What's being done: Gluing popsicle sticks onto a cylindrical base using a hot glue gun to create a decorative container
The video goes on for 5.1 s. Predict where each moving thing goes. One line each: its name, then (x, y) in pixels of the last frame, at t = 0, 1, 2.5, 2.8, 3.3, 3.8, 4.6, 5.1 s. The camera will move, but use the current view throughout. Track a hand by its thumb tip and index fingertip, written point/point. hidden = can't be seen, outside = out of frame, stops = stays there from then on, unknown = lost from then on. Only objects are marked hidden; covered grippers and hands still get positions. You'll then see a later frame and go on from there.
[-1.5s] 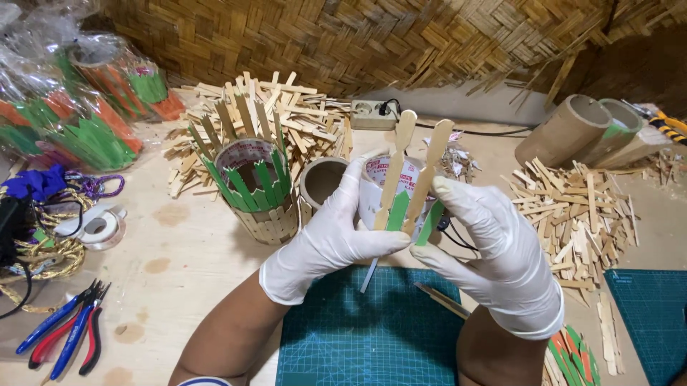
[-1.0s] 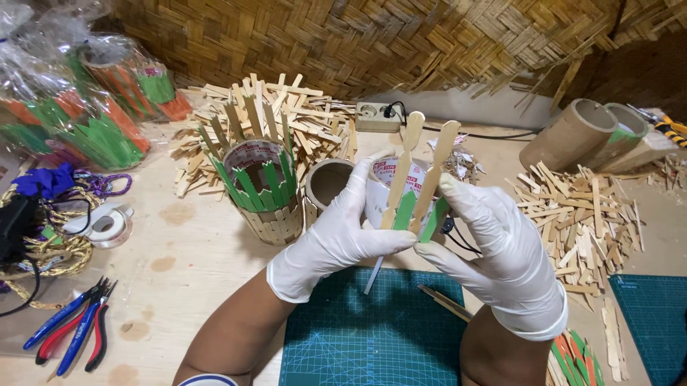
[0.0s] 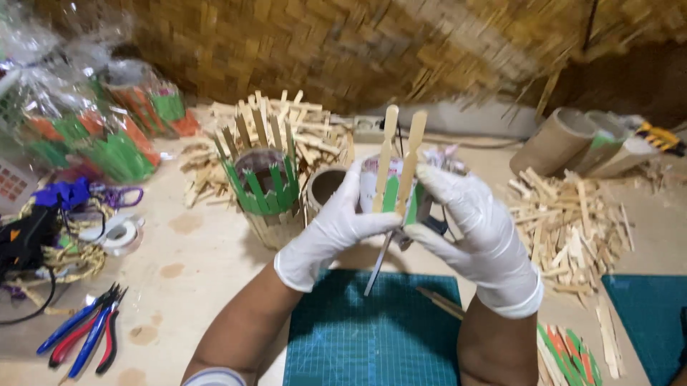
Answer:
short pointed green stick: (412, 209) (413, 203) (406, 203) (405, 206) (406, 203) (405, 204) (396, 200) (398, 198)
left hand: (401, 217)/(386, 153) (402, 217)/(386, 155) (401, 211)/(387, 160) (396, 211)/(389, 160) (389, 202)/(387, 158) (396, 207)/(385, 155) (409, 222)/(383, 148) (406, 221)/(379, 150)
right hand: (407, 226)/(425, 171) (405, 227)/(421, 171) (403, 224)/(414, 172) (403, 224)/(414, 176) (403, 221)/(415, 175) (403, 223)/(414, 176) (390, 227)/(397, 186) (390, 222)/(399, 181)

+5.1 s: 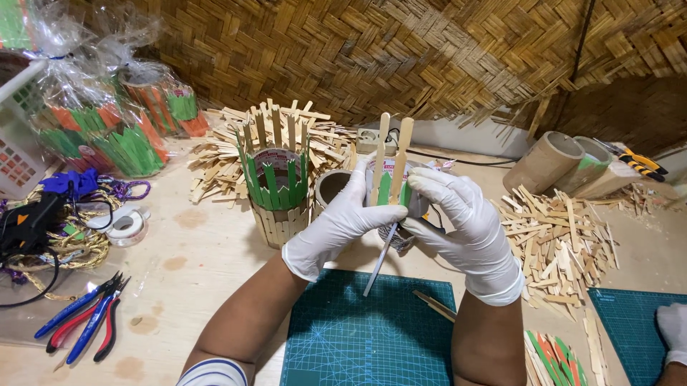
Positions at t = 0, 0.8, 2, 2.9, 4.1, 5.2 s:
white tape core with glued sticks: (393, 189) (392, 187) (366, 164) (383, 177) stops
black hot glue gun: (426, 228) (426, 228) (413, 215) (475, 228) (457, 231) (460, 226)
short pointed green stick: (406, 195) (405, 194) (368, 170) (384, 182) stops
left hand: (412, 219)/(387, 154) (409, 217)/(384, 153) (375, 196)/(349, 130) (385, 198)/(372, 139) (381, 199)/(368, 136) (381, 199)/(366, 141)
right hand: (397, 218)/(408, 179) (399, 217)/(409, 178) (425, 242)/(423, 211) (471, 256)/(446, 221) (456, 268)/(422, 224) (473, 226)/(450, 211)

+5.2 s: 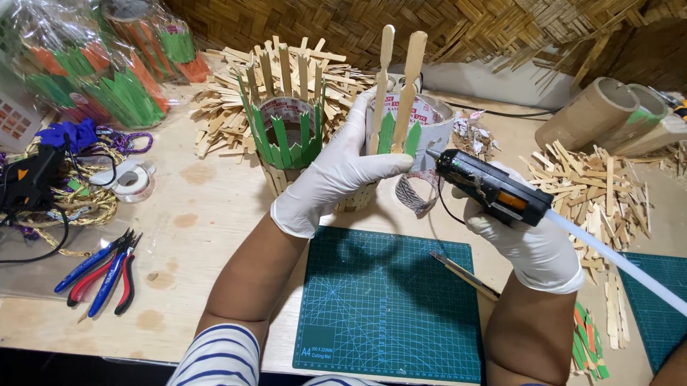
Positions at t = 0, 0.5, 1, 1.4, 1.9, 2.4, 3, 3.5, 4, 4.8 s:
white tape core with glued sticks: (410, 132) (411, 132) (410, 131) (411, 133) (412, 134) (412, 133) (411, 132) (409, 129) (380, 115) (402, 151)
black hot glue gun: (492, 188) (493, 189) (491, 189) (492, 189) (493, 191) (494, 192) (496, 190) (483, 194) (442, 163) (469, 191)
short pointed green stick: (412, 140) (413, 140) (412, 141) (412, 142) (413, 143) (413, 143) (413, 144) (416, 142) (379, 126) (371, 159)
left hand: (411, 160)/(392, 87) (410, 160)/(393, 88) (409, 163)/(393, 88) (409, 163)/(393, 90) (410, 164)/(393, 88) (410, 165)/(392, 89) (410, 164)/(395, 90) (414, 163)/(389, 84) (385, 149)/(359, 63) (383, 186)/(406, 125)
right hand: (507, 188)/(482, 171) (474, 209)/(477, 175) (476, 215)/(479, 174) (488, 212)/(483, 171) (490, 204)/(485, 173) (480, 208)/(480, 170) (508, 194)/(491, 170) (461, 217)/(472, 200) (442, 186)/(448, 169) (580, 284)/(581, 266)

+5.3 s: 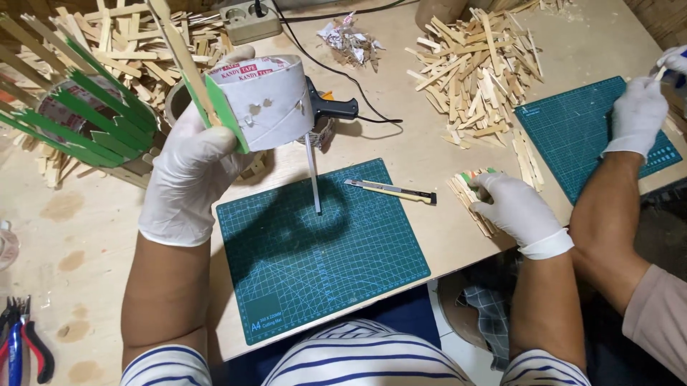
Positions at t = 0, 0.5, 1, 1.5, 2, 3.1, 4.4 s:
white tape core with glued sticks: (258, 103) (255, 103) (248, 102) (254, 101) (266, 99) (276, 101) (232, 67)
short pointed green stick: (228, 113) (229, 115) (228, 114) (240, 102) (263, 103) (283, 111) (191, 77)
notched plain popsicle stick: hidden hidden hidden hidden hidden (294, 129) (299, 144)
left hand: (229, 140)/(247, 61) (231, 137)/(247, 59) (229, 137)/(239, 53) (255, 134)/(240, 68) (258, 133)/(253, 59) (277, 135)/(264, 67) (181, 98)/(241, 53)
right hand: (474, 207)/(472, 187) (472, 198)/(474, 189) (481, 193)/(479, 189) (452, 175)/(454, 180) (366, 113)/(384, 4) (367, 102)/(361, 91) (303, 162)/(291, 159)

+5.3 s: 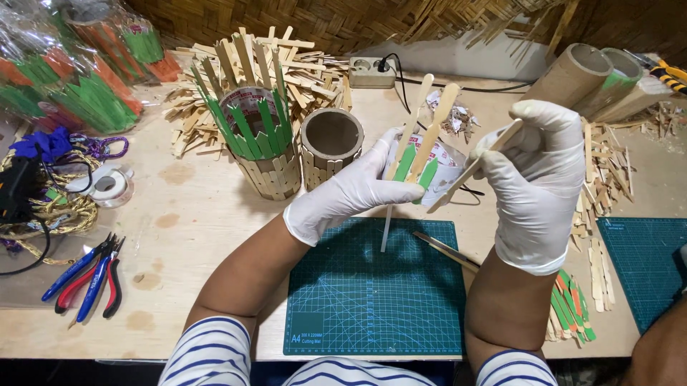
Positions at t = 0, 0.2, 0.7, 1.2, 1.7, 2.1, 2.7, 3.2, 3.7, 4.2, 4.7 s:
white tape core with glued sticks: (425, 169) (422, 171) (422, 173) (424, 173) (425, 173) (426, 174) (394, 132) (396, 132) (397, 133) (387, 121) (374, 119)
black hot glue gun: (428, 173) (428, 173) (428, 173) (428, 173) (428, 173) (428, 173) (428, 173) (428, 173) (428, 173) (428, 173) (418, 157)
short pointed green stick: (427, 174) (429, 178) (430, 183) (430, 185) (431, 185) (433, 186) (405, 147) (407, 145) (405, 143) (389, 141) (381, 144)
notched plain popsicle stick: (476, 165) (467, 161) (462, 161) (460, 164) (460, 164) (460, 164) (427, 110) (427, 108) (425, 110) (411, 103) (409, 108)
left hand: (420, 192)/(423, 133) (421, 196)/(420, 134) (423, 199)/(422, 135) (424, 201)/(427, 137) (424, 203)/(427, 139) (426, 203)/(427, 139) (402, 166)/(380, 84) (404, 166)/(380, 85) (402, 163)/(383, 90) (402, 159)/(363, 68) (396, 159)/(347, 59)
right hand: (480, 152)/(519, 114) (466, 144)/(502, 108) (466, 145)/(496, 108) (463, 148)/(494, 111) (463, 147)/(496, 113) (463, 150)/(498, 108) (412, 164)/(424, 133) (411, 167)/(424, 131) (411, 167)/(439, 127) (447, 157)/(447, 114) (429, 166)/(419, 141)

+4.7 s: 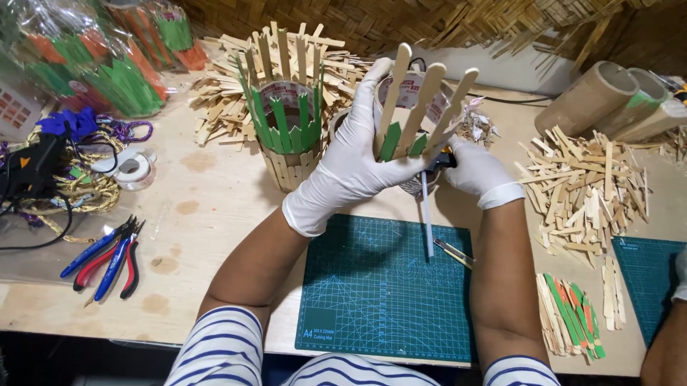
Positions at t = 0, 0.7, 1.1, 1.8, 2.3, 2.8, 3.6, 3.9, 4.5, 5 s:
white tape core with glued sticks: (413, 120) (411, 112) (414, 120) (425, 135) (414, 124) stops
black hot glue gun: (440, 162) (525, 134) (527, 184) (520, 171) (511, 177) (503, 183) (507, 177) stops
short pointed green stick: (418, 146) (399, 131) (401, 134) (417, 148) (400, 134) stops
notched plain popsicle stick: (451, 112) (415, 83) (421, 86) (452, 105) (429, 82) stops
left hand: (432, 162)/(392, 58) (415, 151)/(374, 58) (416, 156)/(383, 61) (430, 174)/(400, 73) (420, 163)/(390, 67) (415, 163)/(385, 66) (419, 160)/(391, 64) (414, 163)/(388, 68) stops
right hand: (449, 172)/(441, 147) (516, 172)/(492, 138) (523, 188)/(502, 144) (486, 199)/(466, 155) (485, 204)/(466, 163) (486, 201)/(471, 171) (474, 194)/(474, 181) (471, 196)/(470, 174) (471, 196)/(471, 183) (471, 197)/(472, 177)

